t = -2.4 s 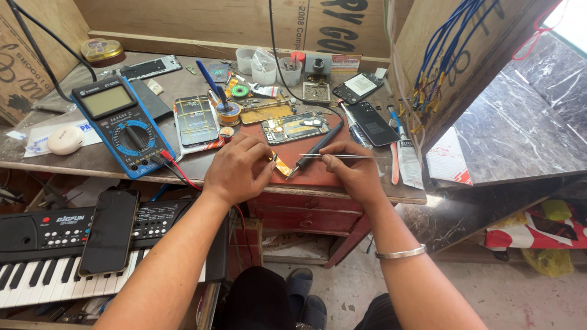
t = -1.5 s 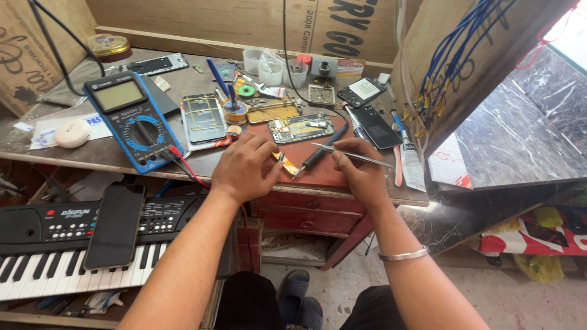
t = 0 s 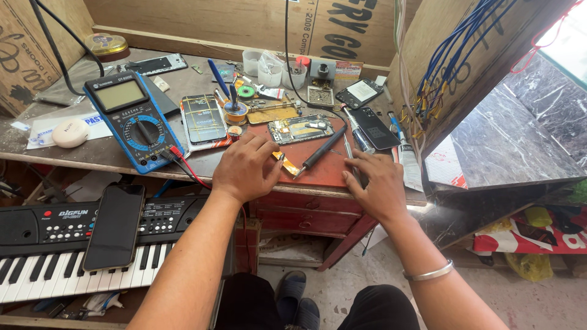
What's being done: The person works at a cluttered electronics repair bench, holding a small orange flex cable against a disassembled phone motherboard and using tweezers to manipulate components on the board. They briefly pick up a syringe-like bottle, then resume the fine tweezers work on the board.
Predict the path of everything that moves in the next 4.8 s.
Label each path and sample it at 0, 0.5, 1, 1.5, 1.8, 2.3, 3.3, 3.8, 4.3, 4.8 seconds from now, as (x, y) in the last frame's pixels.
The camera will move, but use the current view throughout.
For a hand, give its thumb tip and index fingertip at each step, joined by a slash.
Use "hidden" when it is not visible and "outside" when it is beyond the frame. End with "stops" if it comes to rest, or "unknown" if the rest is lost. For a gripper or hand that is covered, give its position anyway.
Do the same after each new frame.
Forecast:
flux syringe: (361, 139) (366, 148) (364, 145) (393, 142) (401, 169) (383, 166) (369, 168) (332, 200) (321, 201) (321, 201)
right hand: (346, 175)/(348, 162) (369, 166)/(376, 155) (373, 160)/(378, 155) (415, 163)/(420, 160) (433, 175)/(422, 174) (422, 174)/(408, 169) (421, 177)/(403, 155) (360, 217)/(348, 195) (330, 232)/(329, 212) (332, 229)/(331, 212)

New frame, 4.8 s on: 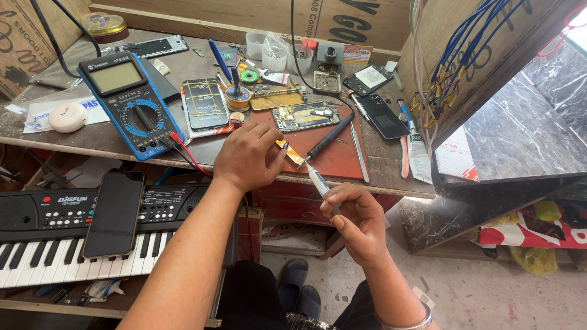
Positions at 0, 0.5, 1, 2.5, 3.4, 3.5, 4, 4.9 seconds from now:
flux syringe: (326, 192) (327, 192) (327, 191) (327, 198) (392, 132) (391, 131) (387, 122) (370, 126)
right hand: (336, 220)/(335, 202) (338, 220)/(337, 204) (339, 220)/(338, 203) (347, 232)/(342, 216) (379, 183)/(372, 170) (375, 179)/(372, 167) (374, 168)/(371, 157) (355, 160)/(358, 153)

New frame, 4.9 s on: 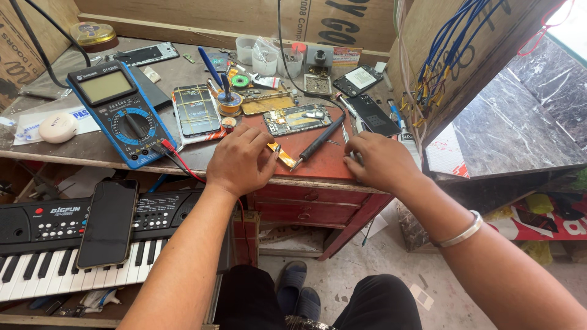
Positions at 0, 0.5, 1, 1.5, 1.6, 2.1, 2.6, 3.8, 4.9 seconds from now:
metal tweezers: (350, 149) (351, 149) (359, 160) (350, 168) (348, 163) (348, 159) (345, 158) (354, 170) (367, 155)
left hand: (274, 153)/(270, 144) (274, 153)/(270, 143) (273, 153)/(274, 145) (273, 159)/(282, 150) (272, 159)/(282, 150) (270, 161)/(281, 152) (270, 163)/(284, 157) stops
right hand: (348, 160)/(352, 154) (345, 147)/(350, 145) (356, 150)/(362, 138) (351, 163)/(355, 146) (350, 160)/(354, 143) (354, 163)/(352, 149) (351, 166)/(348, 152) (355, 170)/(352, 145) (356, 157)/(352, 148)

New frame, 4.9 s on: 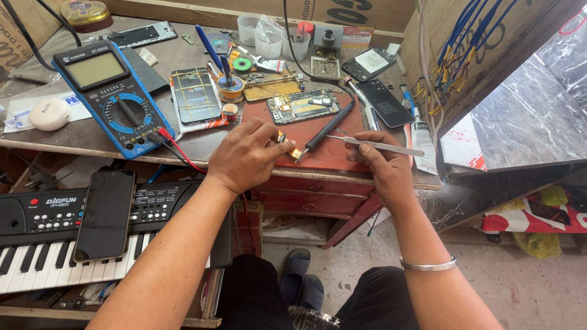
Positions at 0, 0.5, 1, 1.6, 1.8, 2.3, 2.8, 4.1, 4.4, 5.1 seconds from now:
left hand: (276, 153)/(291, 146) (274, 153)/(291, 145) (272, 147)/(284, 137) (275, 151)/(285, 148) (276, 151)/(286, 148) (271, 141)/(279, 132) (273, 146)/(281, 135) (273, 146)/(281, 136) (274, 146)/(281, 137) (280, 142)/(281, 138)

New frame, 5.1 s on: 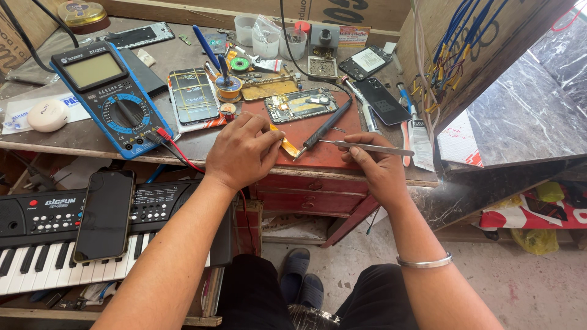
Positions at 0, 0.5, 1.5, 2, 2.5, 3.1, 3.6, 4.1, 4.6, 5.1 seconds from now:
metal tweezers: (367, 147) (367, 148) (355, 140) (346, 152) stops
right hand: (355, 149)/(350, 140) (354, 149)/(349, 140) (345, 142)/(339, 135) (334, 159)/(331, 151) (330, 160)/(327, 151) stops

